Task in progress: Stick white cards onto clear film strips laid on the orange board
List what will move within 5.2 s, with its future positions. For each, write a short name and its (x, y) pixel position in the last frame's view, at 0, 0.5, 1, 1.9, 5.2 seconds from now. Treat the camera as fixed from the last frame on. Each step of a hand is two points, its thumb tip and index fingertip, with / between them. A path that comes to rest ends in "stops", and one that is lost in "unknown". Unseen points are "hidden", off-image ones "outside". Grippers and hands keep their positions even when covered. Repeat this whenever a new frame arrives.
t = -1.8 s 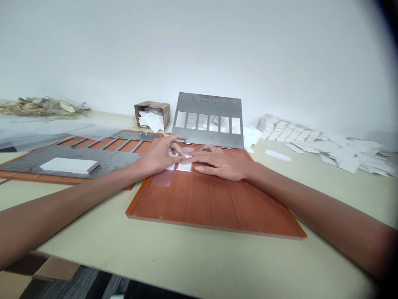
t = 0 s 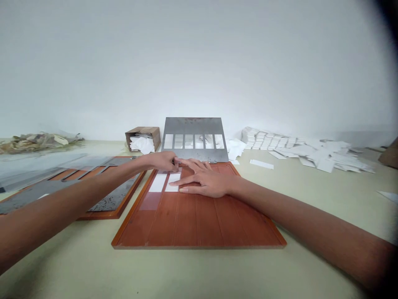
right hand: (183, 192)/(171, 187) (183, 191)/(172, 186) (182, 193)/(171, 187) (183, 191)/(170, 186) (181, 180)/(172, 183)

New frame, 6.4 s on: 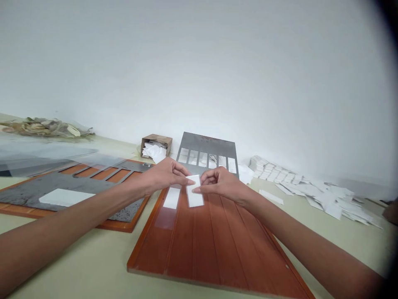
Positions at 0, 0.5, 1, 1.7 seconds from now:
white card with clear film: (195, 191) (223, 198) (322, 207) (288, 211)
left hand: (198, 184)/(194, 183) (215, 190)/(210, 187) (206, 198)/(208, 192) (215, 200)/(215, 198)
right hand: (195, 195)/(203, 190) (222, 198)/(224, 198) (327, 211)/(333, 213) (275, 210)/(294, 220)

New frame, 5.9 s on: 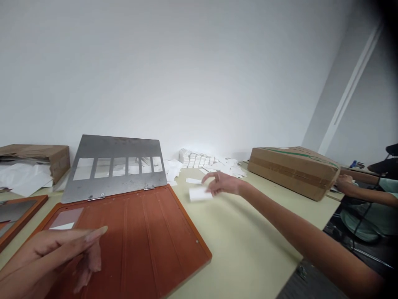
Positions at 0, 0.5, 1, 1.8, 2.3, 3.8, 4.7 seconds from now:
orange board with hinged metal plate: (121, 237) (121, 237) (121, 237) (121, 237) (165, 259) (150, 257) (150, 257)
white card with clear film: (62, 227) (62, 227) (62, 227) (62, 227) (62, 227) (62, 227) (108, 243)
right hand: (208, 194)/(206, 186) (222, 180)/(222, 184) (203, 184)/(208, 189) (115, 223)/(115, 203) (154, 245)/(142, 222) (104, 251)/(130, 259) (105, 252)/(92, 265)

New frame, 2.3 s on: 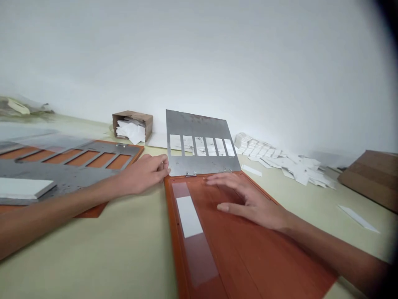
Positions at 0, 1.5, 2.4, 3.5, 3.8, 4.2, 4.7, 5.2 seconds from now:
orange board with hinged metal plate: (229, 223) (215, 213) stops
white card with clear film: (189, 216) (189, 216) (177, 191) stops
left hand: (169, 171)/(163, 175) (165, 232)/(161, 224) (159, 205)/(166, 210) (177, 185)/(175, 186) (179, 185)/(174, 186) (180, 187)/(175, 187) (178, 186)/(174, 187) (177, 189)/(174, 189)
right hand: (219, 207)/(208, 184) (184, 192)/(197, 207) (186, 193)/(175, 198) (185, 184)/(182, 178) (186, 185)/(186, 182) (187, 184)/(182, 178) (188, 181)/(177, 169) (188, 182)/(177, 173)

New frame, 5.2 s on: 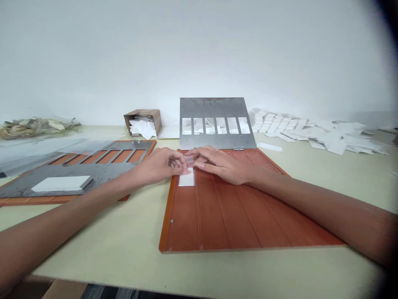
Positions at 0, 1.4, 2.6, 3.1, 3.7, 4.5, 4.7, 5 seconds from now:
left hand: (188, 172)/(186, 173) (190, 174)/(186, 173) (191, 172)/(185, 174) (191, 172)/(185, 174) (183, 146)/(184, 159) (184, 148)/(182, 151) (191, 158)/(188, 154) (194, 161)/(187, 161)
right hand: (197, 164)/(186, 158) (198, 174)/(187, 173) (199, 176)/(183, 175) (198, 177)/(184, 180) (198, 177)/(187, 180) (198, 181)/(186, 182) (198, 183)/(187, 182) (198, 185)/(188, 182)

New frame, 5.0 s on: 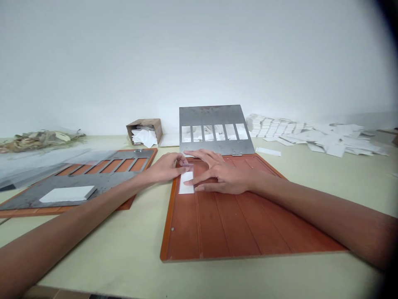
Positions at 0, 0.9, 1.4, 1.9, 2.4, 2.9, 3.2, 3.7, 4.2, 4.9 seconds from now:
left hand: (194, 169)/(187, 168) (186, 178)/(189, 180) (185, 178)/(190, 182) (182, 179)/(190, 183) (182, 179)/(189, 183) (184, 178)/(189, 180) (183, 178)/(190, 181) (183, 181)/(189, 183) (172, 175)/(185, 185) (174, 191)/(171, 198)
right hand: (198, 192)/(188, 190) (198, 193)/(189, 190) (199, 194)/(189, 191) (200, 198)/(188, 193) (200, 197)/(189, 194) (200, 197)/(189, 194) (200, 197)/(190, 196) (200, 198)/(190, 197) (199, 197)/(189, 195) (201, 175)/(187, 180)

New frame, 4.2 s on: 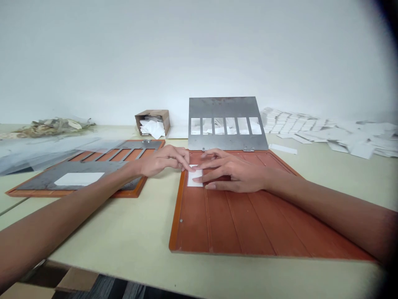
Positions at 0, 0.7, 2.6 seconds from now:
left hand: (181, 166)/(194, 177) (182, 182)/(179, 189) unknown
right hand: (209, 190)/(198, 188) (212, 168)/(196, 172) (206, 168)/(194, 175)

